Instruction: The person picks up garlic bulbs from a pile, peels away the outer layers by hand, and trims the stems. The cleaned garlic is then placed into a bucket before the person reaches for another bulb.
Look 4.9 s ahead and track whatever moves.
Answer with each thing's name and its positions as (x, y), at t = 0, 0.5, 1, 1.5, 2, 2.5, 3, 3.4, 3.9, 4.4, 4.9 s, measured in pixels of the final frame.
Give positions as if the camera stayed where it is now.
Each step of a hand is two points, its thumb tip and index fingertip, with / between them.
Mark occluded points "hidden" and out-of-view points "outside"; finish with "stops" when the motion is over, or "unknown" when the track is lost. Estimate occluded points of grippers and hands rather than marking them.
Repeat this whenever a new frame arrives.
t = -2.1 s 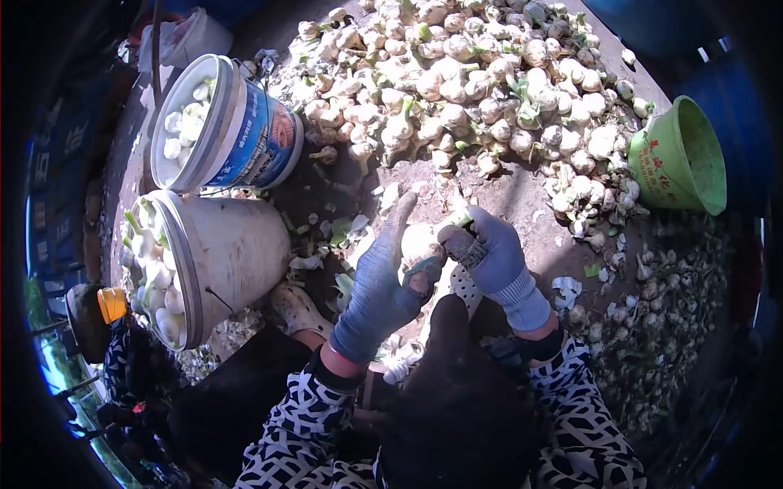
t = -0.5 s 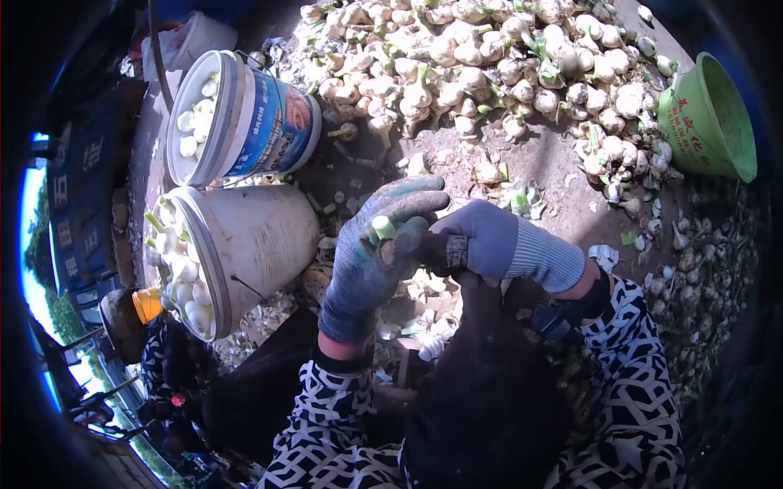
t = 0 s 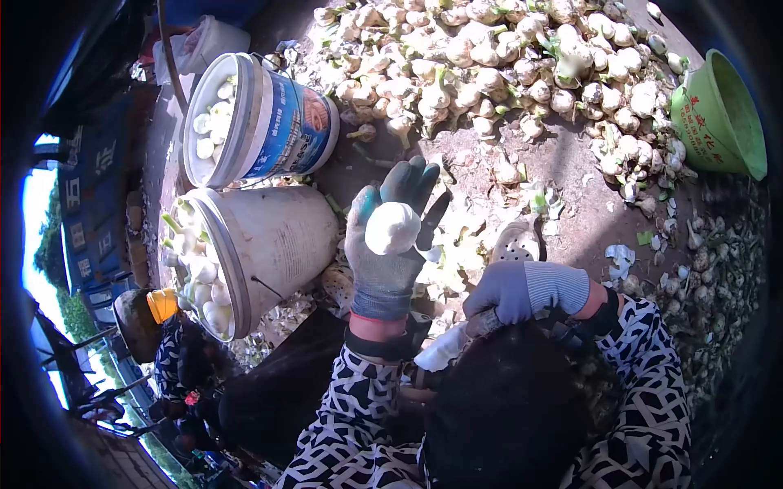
garlic bulb: (393, 227) (175, 277) hidden hidden hidden hidden hidden hidden hidden hidden hidden
garlic bulb: (507, 172) (518, 170) (486, 204) (451, 227) (441, 236) (464, 224) (507, 206) (464, 217) (463, 230) stops
left hand: (363, 191)/(405, 164) (155, 277)/(138, 265) (495, 222)/(468, 182) (460, 236)/(452, 214) (447, 238)/(434, 205) (456, 223)/(441, 188) (408, 217)/(456, 185) (416, 185)/(453, 176) (476, 245)/(479, 225) (451, 249)/(449, 235) (444, 250)/(447, 219)
right hand: (474, 331)/(482, 324) (513, 169)/(527, 165) (490, 189)/(499, 193) (497, 193)/(483, 191) (470, 225)/(465, 229) (481, 218)/(481, 240) (514, 201)/(495, 200) (474, 258)/(469, 247) (510, 239)/(490, 228) (513, 239)/(528, 214) (484, 236)/(509, 229)

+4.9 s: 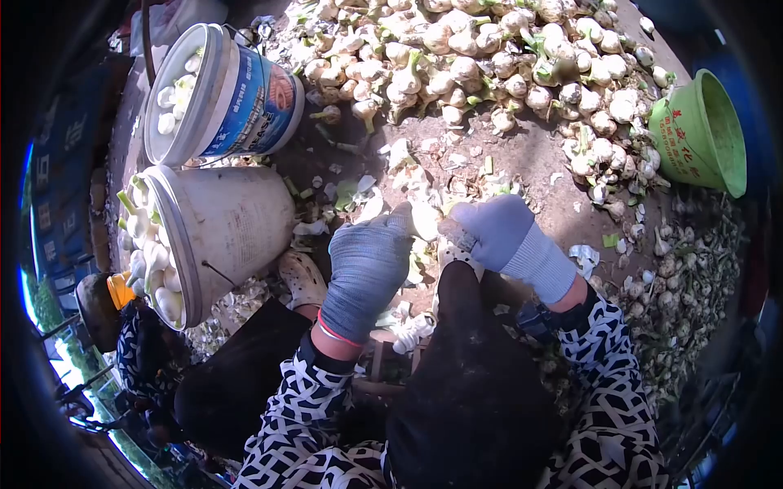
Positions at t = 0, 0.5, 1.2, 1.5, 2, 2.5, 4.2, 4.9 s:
garlic bulb: (423, 220) (427, 226) (411, 229) (394, 230) hidden hidden hidden hidden
garlic bulb: (503, 121) (503, 121) (503, 121) (503, 121) (502, 116) (456, 191) (370, 207) (379, 212)
left hand: (402, 240)/(407, 208) (398, 248)/(412, 212) (388, 233)/(407, 201) (367, 232)/(385, 195) (309, 155)/(266, 113) (469, 214)/(449, 151) (338, 188)/(356, 159) (382, 198)/(401, 175)
right hand: (445, 228)/(473, 222) (434, 246)/(467, 239) (483, 211)/(481, 219) (455, 224)/(454, 222) (497, 113)/(509, 105) (465, 172)/(470, 181) (532, 224)/(503, 229) (421, 229)/(431, 228)

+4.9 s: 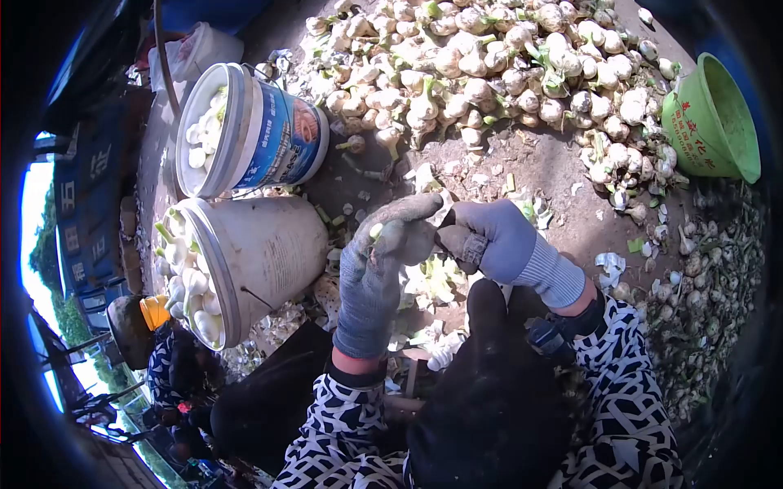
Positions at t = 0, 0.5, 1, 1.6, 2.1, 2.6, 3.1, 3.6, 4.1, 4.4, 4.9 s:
garlic bulb: (404, 238) (370, 210) hidden hidden hidden hidden hidden hidden hidden hidden hidden
garlic bulb: (471, 137) (471, 137) (470, 134) (464, 202) (439, 236) (411, 217) (248, 162) (355, 135) stops
left hand: (404, 227)/(421, 204) (330, 193)/(351, 168) (336, 190)/(363, 177) (472, 224)/(457, 180) (444, 218)/(442, 197) (381, 201)/(405, 187) (245, 159)/(281, 123) (488, 227)/(489, 221) (494, 237)/(497, 217) (480, 217)/(487, 209) (370, 196)/(365, 192)
right hand: (443, 251)/(453, 250) (456, 275)/(453, 267) (473, 143)/(484, 128) (478, 192)/(479, 189) (455, 237)/(439, 229) (506, 226)/(480, 227) (461, 286)/(478, 261) (484, 218)/(459, 186) (492, 211)/(467, 189) (476, 196)/(449, 181) (366, 154)/(350, 136)

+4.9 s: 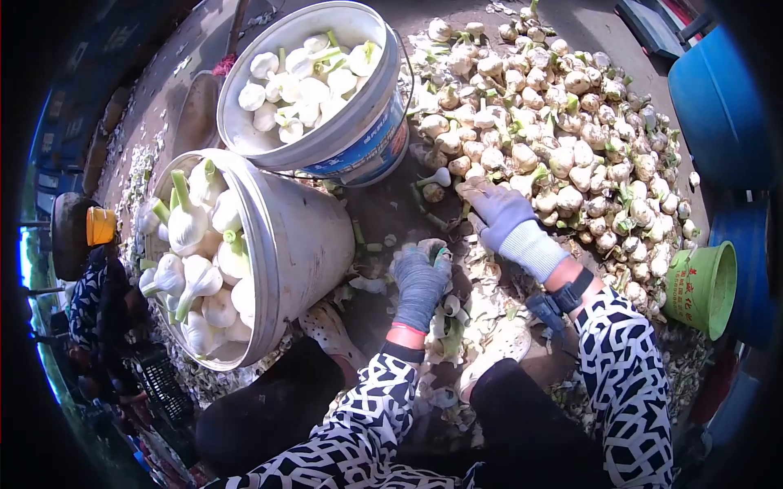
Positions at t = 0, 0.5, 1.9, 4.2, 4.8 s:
garlic bulb: (440, 177) (450, 142) hidden hidden hidden
small garlic bulb: (432, 192) (432, 192) (475, 240) (457, 276) hidden
left hand: (448, 254)/(441, 245) (400, 237)/(395, 245) (483, 265)/(471, 234) (451, 254)/(472, 256) (529, 258)/(514, 211)
right hand: (475, 217)/(466, 188) (446, 154)/(463, 115) (507, 250)/(519, 255) (499, 269)/(511, 230) (551, 200)/(549, 197)

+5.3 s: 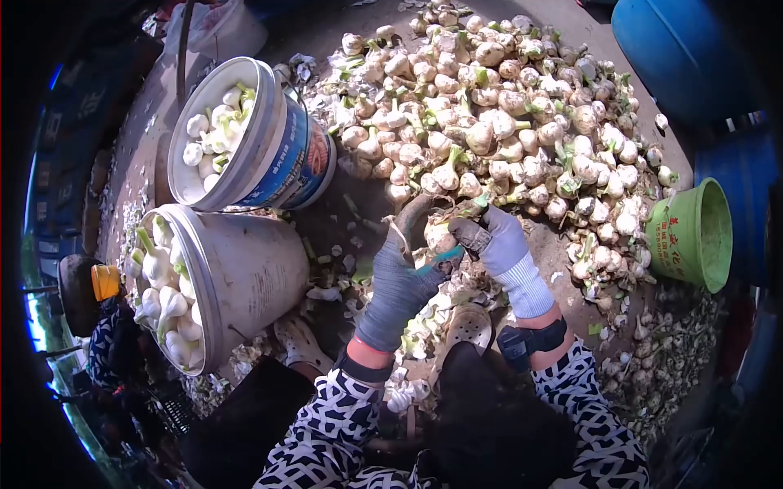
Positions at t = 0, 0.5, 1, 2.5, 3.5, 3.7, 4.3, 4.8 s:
garlic bulb: (442, 233) (421, 250) (396, 266) (221, 151) hidden hidden hidden hidden
garlic bulb: hidden hidden (440, 230) (440, 230) (408, 263) (403, 283) (359, 263) (383, 282)
left hand: (458, 250)/(424, 200) (396, 228)/(395, 209) (410, 258)/(407, 237) (229, 193)/(268, 164) (425, 276)/(407, 239) (399, 270)/(389, 239) (328, 245)/(354, 227) (371, 261)/(394, 244)
right hand: (455, 227)/(453, 216) (458, 255)/(439, 250) (484, 255)/(457, 254) (450, 278)/(449, 266) (430, 261)/(428, 260) (419, 291)/(407, 287) (471, 298)/(449, 300) (395, 280)/(412, 291)

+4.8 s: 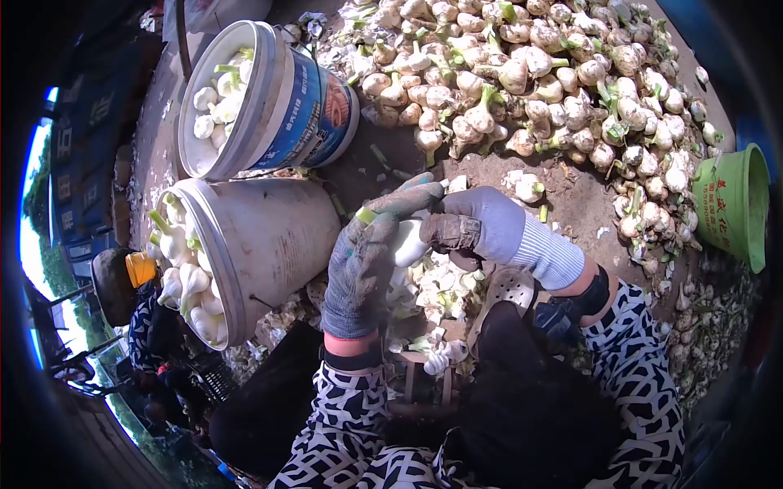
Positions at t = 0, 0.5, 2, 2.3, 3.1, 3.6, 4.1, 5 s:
garlic bulb: (407, 240) (371, 223) hidden hidden hidden hidden hidden hidden
garlic bulb: (527, 187) (527, 187) (461, 222) (456, 237) (260, 253) hidden hidden hidden
garlic bulb: (520, 143) (520, 143) (520, 143) (520, 143) (520, 143) (496, 120) (430, 220) (379, 225)
left hand: (388, 216)/(419, 194) (341, 207)/(364, 175) (449, 193)/(449, 184) (470, 218)/(459, 206) (215, 250)/(237, 207) (332, 219)/(274, 176) (453, 238)/(442, 201) (356, 214)/(382, 190)
right hand: (422, 236)/(445, 249) (456, 334)/(455, 332) (483, 234)/(473, 229) (475, 239)/(456, 221) (484, 231)/(494, 223) (466, 106)/(483, 108) (466, 223)/(449, 217) (486, 341)/(475, 304)

